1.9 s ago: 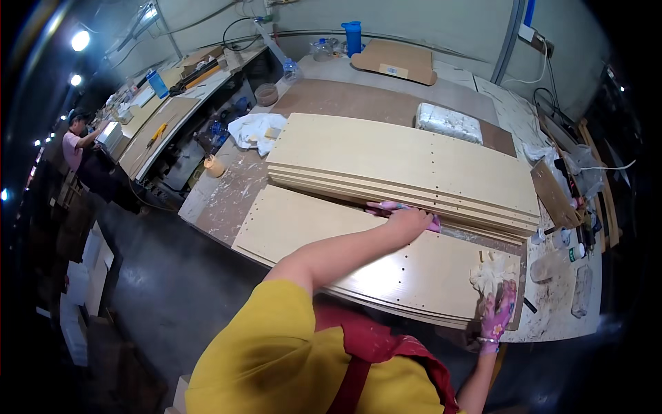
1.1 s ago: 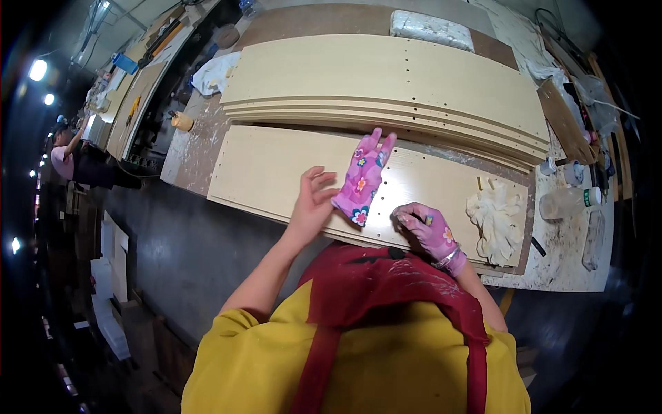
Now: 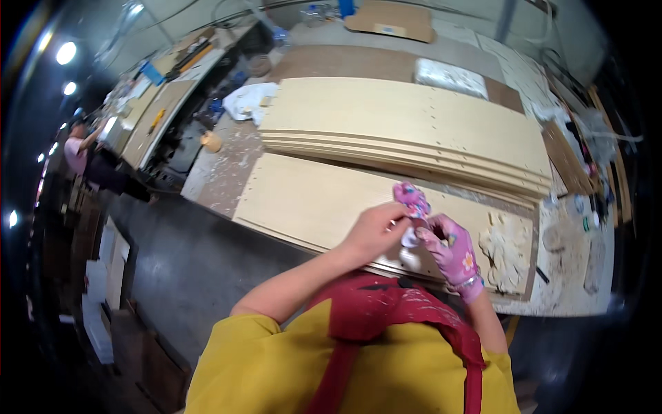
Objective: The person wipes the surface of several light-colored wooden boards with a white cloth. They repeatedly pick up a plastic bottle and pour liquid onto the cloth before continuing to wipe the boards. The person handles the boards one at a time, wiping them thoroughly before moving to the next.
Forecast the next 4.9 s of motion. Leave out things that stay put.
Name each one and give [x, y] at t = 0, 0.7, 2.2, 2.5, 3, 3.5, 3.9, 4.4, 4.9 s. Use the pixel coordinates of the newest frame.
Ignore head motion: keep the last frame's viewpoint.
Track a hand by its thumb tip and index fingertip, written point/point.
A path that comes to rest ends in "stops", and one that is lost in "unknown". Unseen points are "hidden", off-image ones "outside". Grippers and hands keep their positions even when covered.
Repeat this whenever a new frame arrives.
left hand: [407, 221]/[408, 215] [403, 237]/[408, 228] [390, 173]/[396, 152] [430, 169]/[446, 134] [399, 140]/[417, 126] [419, 130]/[446, 129] [410, 135]/[453, 133] [431, 149]/[449, 135] [428, 186]/[436, 149]
right hand: [426, 235]/[427, 229] [423, 221]/[424, 230] [359, 244]/[366, 245] [376, 238]/[379, 238] [368, 246]/[372, 244] [366, 239]/[372, 236] [452, 189]/[458, 182] [460, 169]/[463, 168] [410, 192]/[420, 181]

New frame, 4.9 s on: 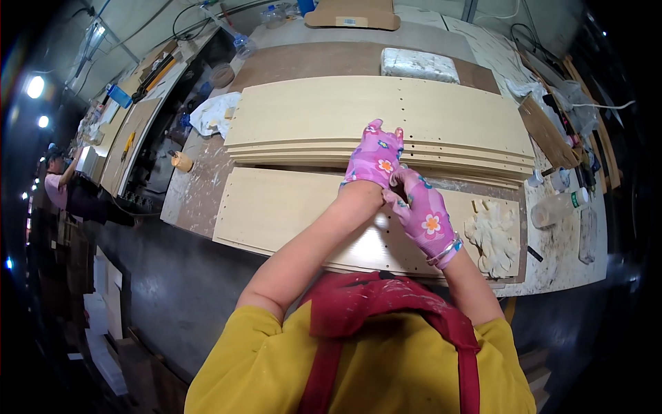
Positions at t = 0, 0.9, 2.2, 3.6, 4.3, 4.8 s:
left hand: [403, 184]/[409, 144] [362, 103]/[384, 83] [372, 88]/[386, 69] [351, 104]/[392, 103] [342, 102]/[366, 95] [363, 102]/[382, 99]
right hand: [385, 194]/[394, 180] [384, 186]/[390, 175] [384, 192]/[381, 182] [350, 223]/[351, 206] [365, 196]/[371, 185] [391, 178]/[388, 177]

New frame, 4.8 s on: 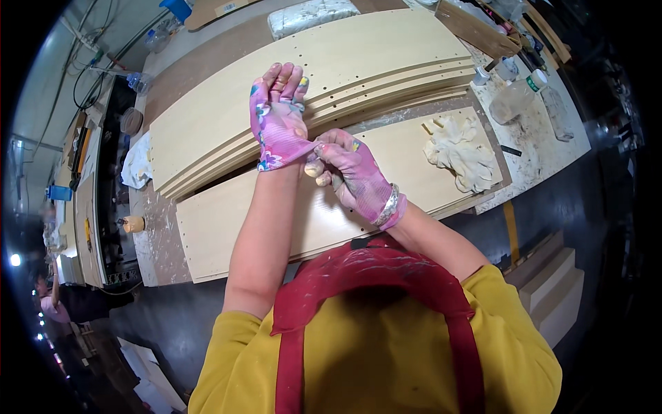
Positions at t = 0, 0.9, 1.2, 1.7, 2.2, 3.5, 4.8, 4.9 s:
crumpled white cloth: [459, 151] [459, 151] [459, 151] [459, 151] [459, 151] [429, 110] [458, 116] [473, 109]
left hand: [256, 80]/[276, 67] [270, 34]/[255, 16] [320, 98]/[299, 69] [223, 81]/[248, 56] [247, 122]/[267, 105] [258, 207]/[254, 177] [247, 193]/[238, 172] [247, 192]/[238, 171]
right hand: [319, 143]/[317, 143] [296, 210]/[300, 192] [287, 173]/[288, 149] [287, 183]/[295, 158] [325, 215]/[324, 207] [415, 126]/[415, 109] [472, 128]/[469, 115] [487, 118]/[485, 107]

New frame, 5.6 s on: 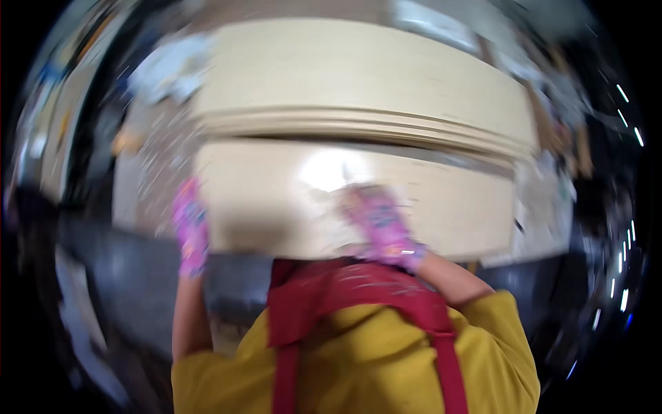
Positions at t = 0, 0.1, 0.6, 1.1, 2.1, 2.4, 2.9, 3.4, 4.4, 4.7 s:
crumpled white cloth: [339, 207] [349, 208] [517, 218] [563, 179] [539, 209] [520, 206] [504, 206] [500, 210] [403, 207] [350, 186]
clear plastic bottle with green label: [541, 191] [541, 191] [541, 191] [541, 190] [509, 176] [514, 173] [515, 181] [504, 185] [309, 254] [99, 212]
left hand: [200, 200]/[195, 182] [196, 197]/[192, 177] [338, 199]/[340, 173] [473, 229]/[480, 218] [501, 173]/[530, 169] [511, 167]/[527, 166] [506, 172]/[520, 172] [499, 182]/[507, 174] [301, 249]/[285, 205] [120, 208]/[89, 201]
right hand: [346, 253]/[343, 204] [348, 249]/[344, 206] [528, 236]/[520, 225] [556, 181]/[560, 167] [511, 215]/[512, 200] [496, 211]/[495, 196] [496, 194]/[488, 185] [477, 222]/[475, 205] [408, 200]/[384, 191] [384, 184]/[362, 173]

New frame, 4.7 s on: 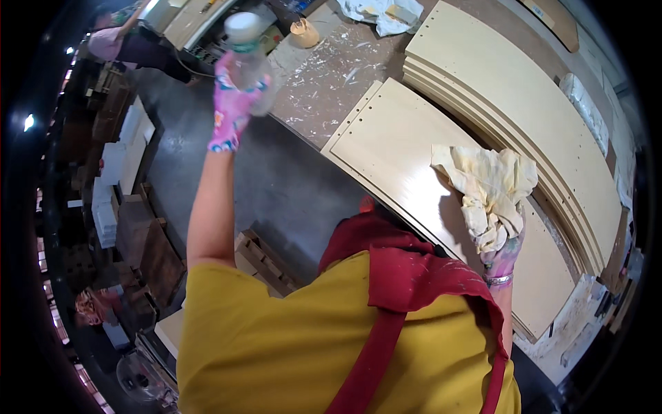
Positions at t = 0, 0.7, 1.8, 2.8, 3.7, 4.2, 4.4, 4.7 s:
crumpled white cloth: [488, 191] [468, 145] [359, 96] [364, 96] [381, 91] [423, 124] [545, 211] [379, 161]
clear plastic bottle with green label: [248, 66] [248, 49] stops
left hand: [270, 78]/[238, 55] [253, 46]/[226, 43] [375, 197]/[391, 187] [371, 202]/[391, 192] [367, 203]/[387, 193] [377, 146]/[393, 122] [387, 133]/[401, 107] [383, 129]/[401, 105]
right hand: [508, 209]/[492, 191] [501, 153]/[481, 143] [372, 123]/[366, 115] [368, 131]/[360, 117] [387, 113]/[393, 109] [436, 157]/[444, 147] [533, 224]/[541, 213] [393, 208]/[398, 194]

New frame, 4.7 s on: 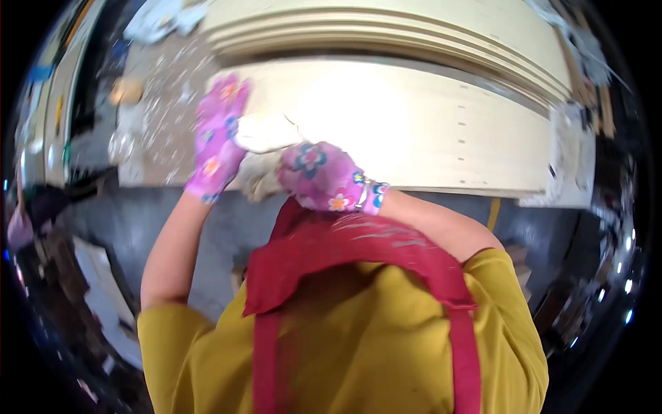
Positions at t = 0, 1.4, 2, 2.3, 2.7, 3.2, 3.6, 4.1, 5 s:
crumpled white cloth: [268, 150] [288, 154] [265, 151] [449, 139] [408, 157] [469, 145] [416, 155] [470, 153] [295, 104]
left hand: [247, 120]/[245, 83] [260, 110]/[256, 77] [260, 109]/[261, 76] [251, 113]/[255, 80] [243, 116]/[250, 81] [239, 118]/[245, 82] [232, 116]/[237, 82] [219, 118]/[227, 86] [232, 123]/[240, 86]
right hand: [315, 180]/[310, 164] [307, 190]/[295, 177] [281, 183]/[281, 180] [444, 165]/[448, 158] [408, 176]/[413, 172] [465, 173]/[471, 164] [422, 184]/[426, 178] [475, 180]/[480, 169] [322, 136]/[313, 126]

